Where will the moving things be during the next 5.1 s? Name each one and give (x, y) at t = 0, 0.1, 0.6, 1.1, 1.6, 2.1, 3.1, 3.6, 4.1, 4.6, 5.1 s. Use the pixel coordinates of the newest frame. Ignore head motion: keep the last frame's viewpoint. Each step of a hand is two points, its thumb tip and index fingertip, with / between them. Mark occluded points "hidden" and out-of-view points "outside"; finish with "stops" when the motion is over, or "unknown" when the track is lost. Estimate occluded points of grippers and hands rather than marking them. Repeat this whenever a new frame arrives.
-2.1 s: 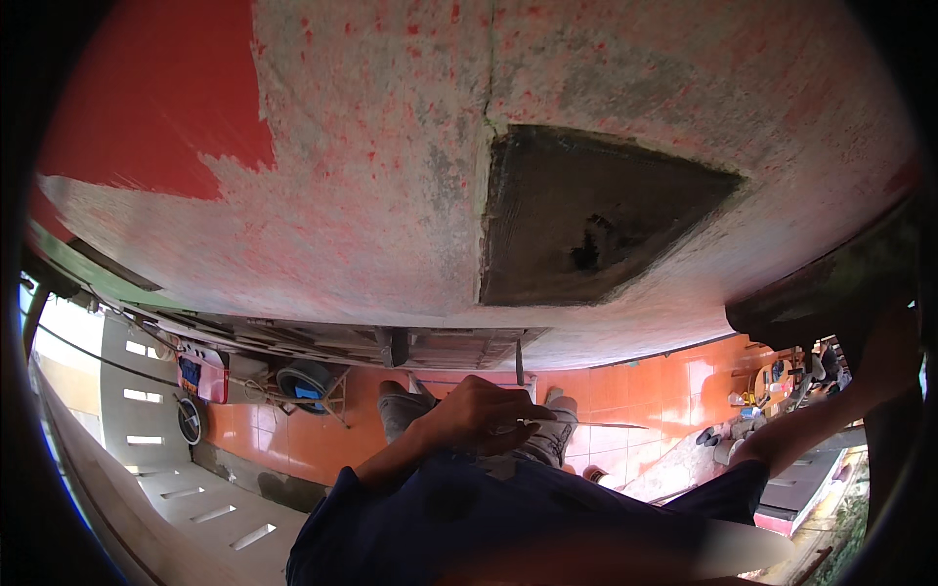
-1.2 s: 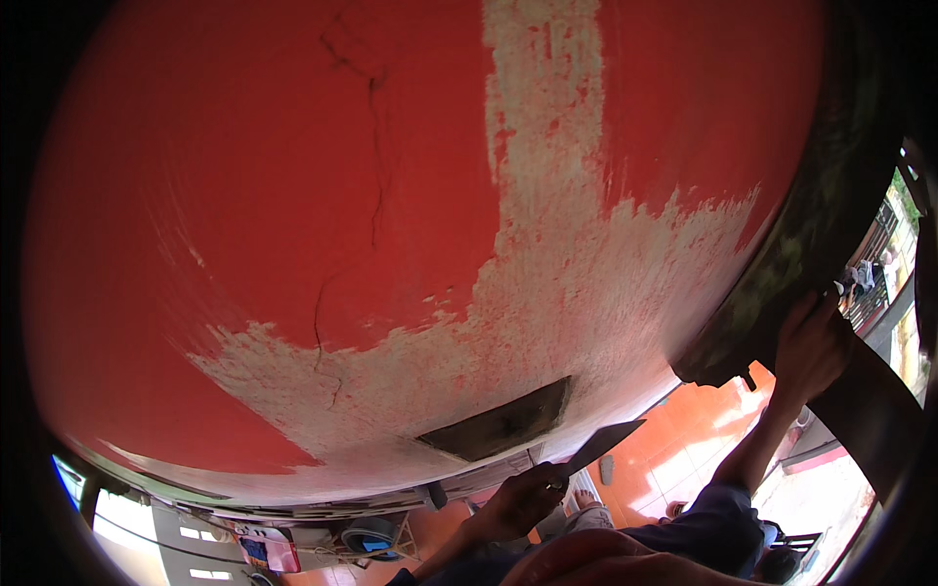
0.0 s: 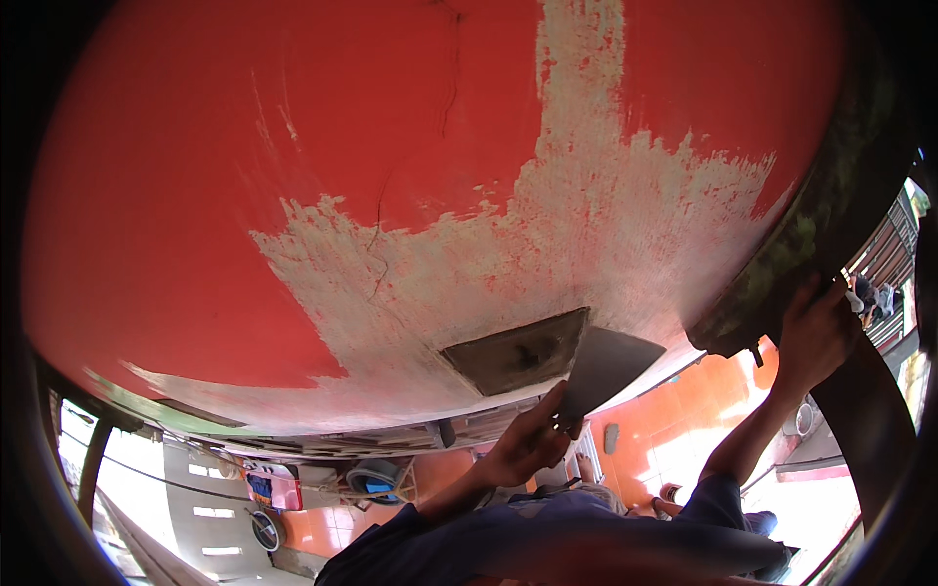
metal paint scraper with wooden handle: (589, 385) (600, 391) (532, 393) (558, 370) (569, 337) (557, 360) (563, 352) (585, 335) (595, 313) (564, 370) (513, 384)
left hand: (560, 444)/(562, 380) (565, 456)/(568, 390) (522, 460)/(495, 392) (539, 445)/(530, 368) (545, 430)/(520, 330) (565, 442)/(516, 346) (570, 438)/(521, 339) (574, 446)/(527, 320) (584, 428)/(529, 290) (564, 456)/(538, 389) (388, 434)/(389, 423)
right hand: (821, 272)/(839, 283) (820, 274)/(839, 285) (818, 277)/(841, 274) (816, 272)/(836, 281) (599, 314)/(623, 317) (484, 286)/(513, 312) (491, 244)/(527, 290) (525, 239)/(560, 284) (496, 204)/(543, 216) (581, 416)/(566, 366) (531, 409)/(509, 409)

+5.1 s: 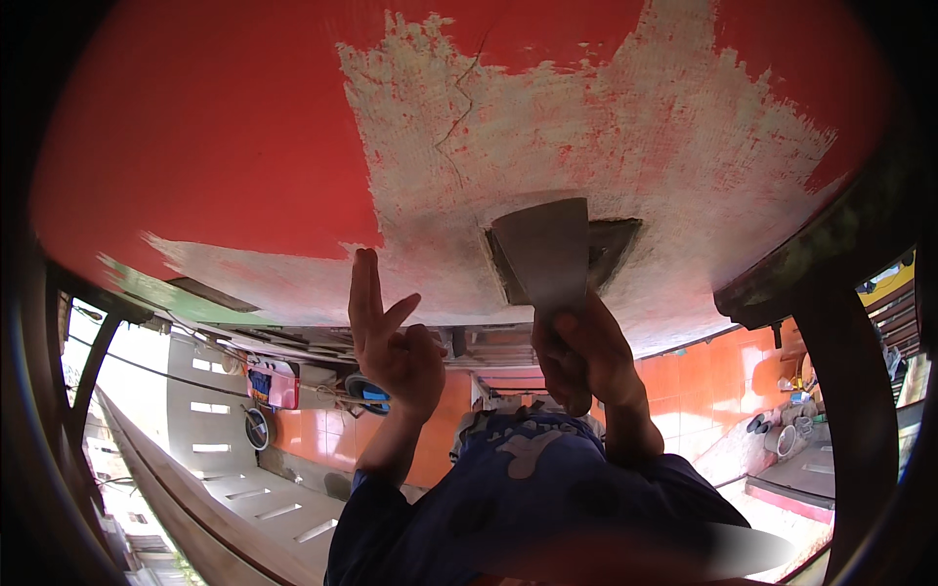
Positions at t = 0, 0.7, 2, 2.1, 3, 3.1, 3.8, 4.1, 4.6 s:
metal paint scraper with wooden handle: (554, 281) (560, 289) (521, 348) (520, 348) (551, 322) (575, 307) (608, 303) (627, 300) (603, 269)
left hand: (412, 315)/(419, 299) (450, 331)/(454, 311) (520, 384)/(520, 362) (520, 384)/(519, 361) (522, 383)/(521, 352) (532, 406)/(531, 371) (558, 385)/(569, 330) (562, 341)/(571, 288) (580, 282)/(618, 262)
right hand: (569, 310)/(543, 309) (579, 309)/(552, 321) (531, 353)/(501, 377) (531, 354)/(502, 374) (564, 325)/(533, 349) (583, 316)/(548, 345) (617, 311)/(565, 328) (635, 309)/(591, 321) (608, 307)/(587, 260)

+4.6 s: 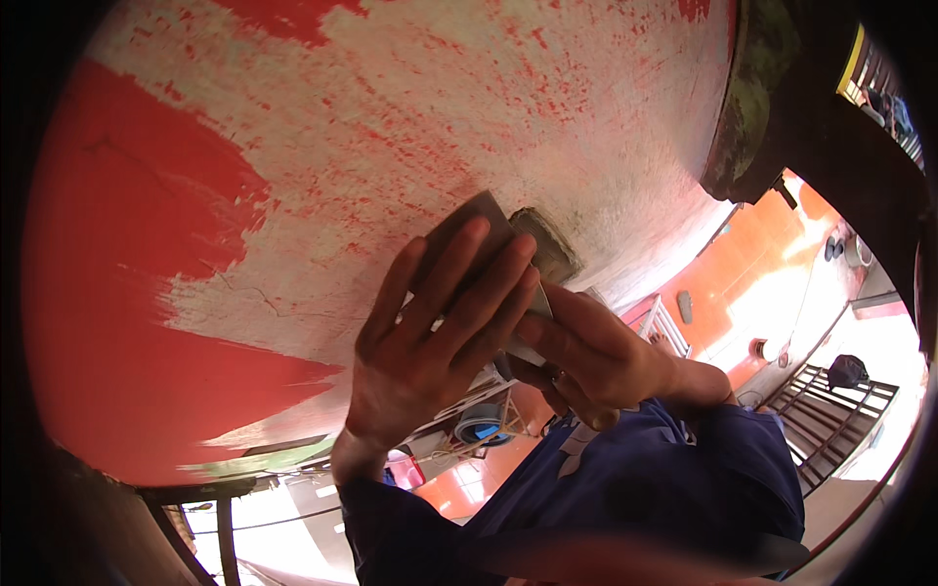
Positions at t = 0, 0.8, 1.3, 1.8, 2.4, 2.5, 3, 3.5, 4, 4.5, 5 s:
metal paint scraper with wooden handle: (506, 293) (405, 224) (404, 221) (384, 248) (482, 337) (488, 344) (522, 393) (502, 342) (408, 227) (360, 189) (373, 171)
left hand: (495, 317)/(517, 275) (323, 188)/(322, 87) (343, 183)/(325, 89) (282, 157)/(281, 57) (424, 384)/(409, 301) (441, 384)/(438, 311) (493, 377)/(468, 296) (455, 302)/(498, 241) (317, 233)/(442, 106) (290, 203)/(404, 72) (303, 185)/(428, 63)
right hand: (526, 334)/(487, 293) (418, 244)/(405, 77) (418, 238)/(398, 93) (340, 212)/(341, 58) (520, 361)/(508, 263) (518, 370)/(505, 278) (543, 369)/(485, 369) (535, 309)/(501, 353) (444, 234)/(396, 171) (419, 263)/(346, 157) (430, 201)/(374, 148)

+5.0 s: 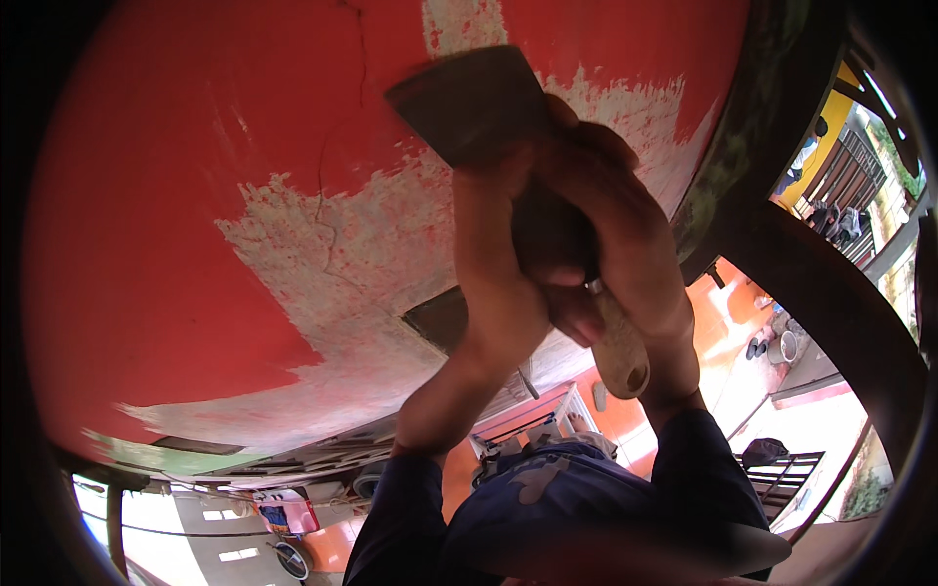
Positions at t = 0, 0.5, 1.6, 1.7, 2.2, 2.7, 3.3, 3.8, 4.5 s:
metal paint scraper with wooden handle: (516, 176) (518, 209) (507, 175) (504, 166) (492, 49) (504, 64) (463, 39) (470, 27) (431, 70)
left hand: (498, 160)/(567, 131) (499, 195)/(558, 161) (456, 137)/(526, 85) (448, 118)/(540, 78) outside outside outside outside outside/(392, 10)
right hand: (541, 207)/(510, 163) (527, 253)/(508, 199) (514, 181)/(487, 128) (514, 159)/(484, 107) outside/(494, 53) outside/(500, 30) outside/(416, 30) outside/(420, 12) outside/(378, 51)

